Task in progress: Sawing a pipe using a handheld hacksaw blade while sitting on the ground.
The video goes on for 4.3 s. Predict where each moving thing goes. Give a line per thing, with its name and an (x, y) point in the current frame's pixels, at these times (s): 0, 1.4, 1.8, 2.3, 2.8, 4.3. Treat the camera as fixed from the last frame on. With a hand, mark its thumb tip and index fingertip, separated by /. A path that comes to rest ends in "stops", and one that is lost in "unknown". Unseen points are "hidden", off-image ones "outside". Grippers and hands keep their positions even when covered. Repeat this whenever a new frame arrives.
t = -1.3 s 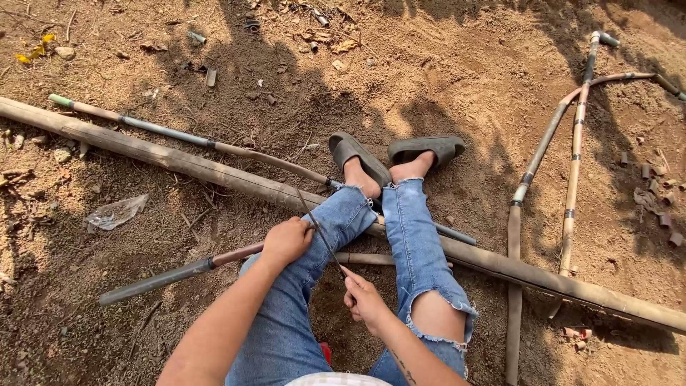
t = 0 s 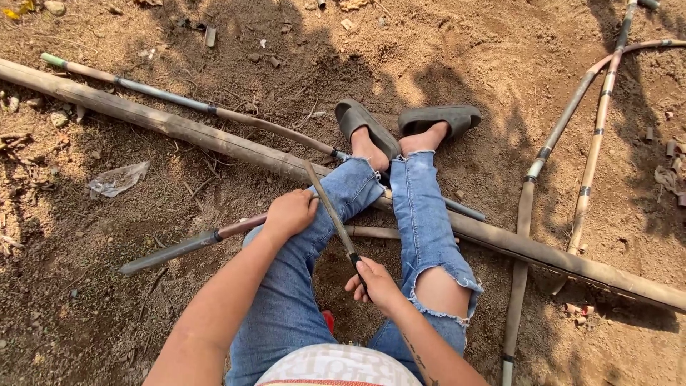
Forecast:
long thin blade with black handle: (342, 232) (337, 216) (338, 218) (336, 215) stops
right hand: (361, 263)/(354, 257) (362, 262)/(356, 233) stops

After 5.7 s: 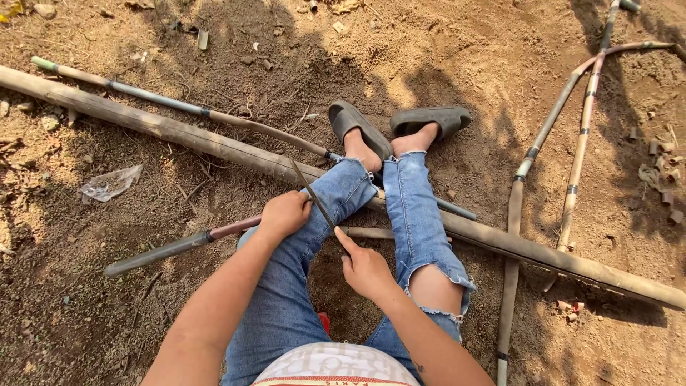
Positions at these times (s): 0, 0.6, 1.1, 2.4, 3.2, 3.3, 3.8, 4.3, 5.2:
right hand: (348, 256)/(338, 230) (354, 274)/(346, 240) (353, 277)/(344, 242) (345, 266)/(338, 232) (354, 277)/(346, 241) stops

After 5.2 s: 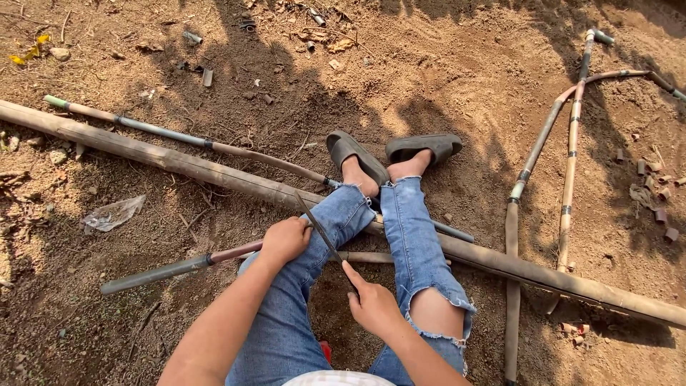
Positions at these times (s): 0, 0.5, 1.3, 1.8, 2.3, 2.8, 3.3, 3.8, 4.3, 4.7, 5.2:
right hand: (356, 297)/(348, 261) (350, 293)/(343, 257) (347, 295)/(342, 259) (347, 302)/(347, 264) (342, 304)/(346, 263) (347, 306)/(351, 265) (347, 307)/(350, 265) (349, 309)/(352, 265) (345, 309)/(349, 265) (345, 316)/(350, 269) (342, 310)/(348, 265)

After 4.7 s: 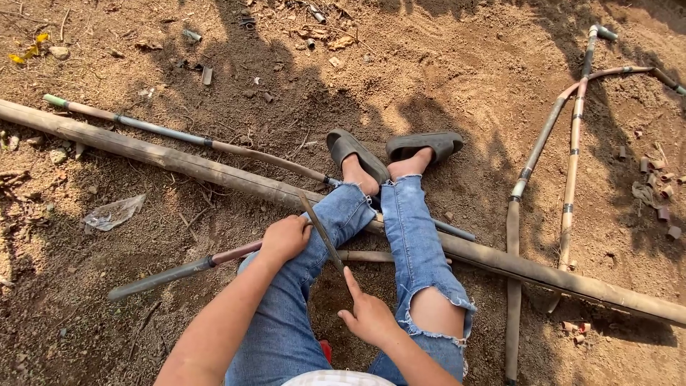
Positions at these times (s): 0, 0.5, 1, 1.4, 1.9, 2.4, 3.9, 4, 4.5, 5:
long thin blade with black handle: (332, 251) (331, 247) (329, 250) (327, 242) (333, 248) (329, 243) (324, 237) stops
right hand: (345, 313)/(350, 267) (342, 308)/(348, 263) (340, 312)/(348, 266) (338, 301)/(343, 255) (356, 298)/(356, 270) (349, 292)/(346, 256) (341, 294)/(341, 254) stops

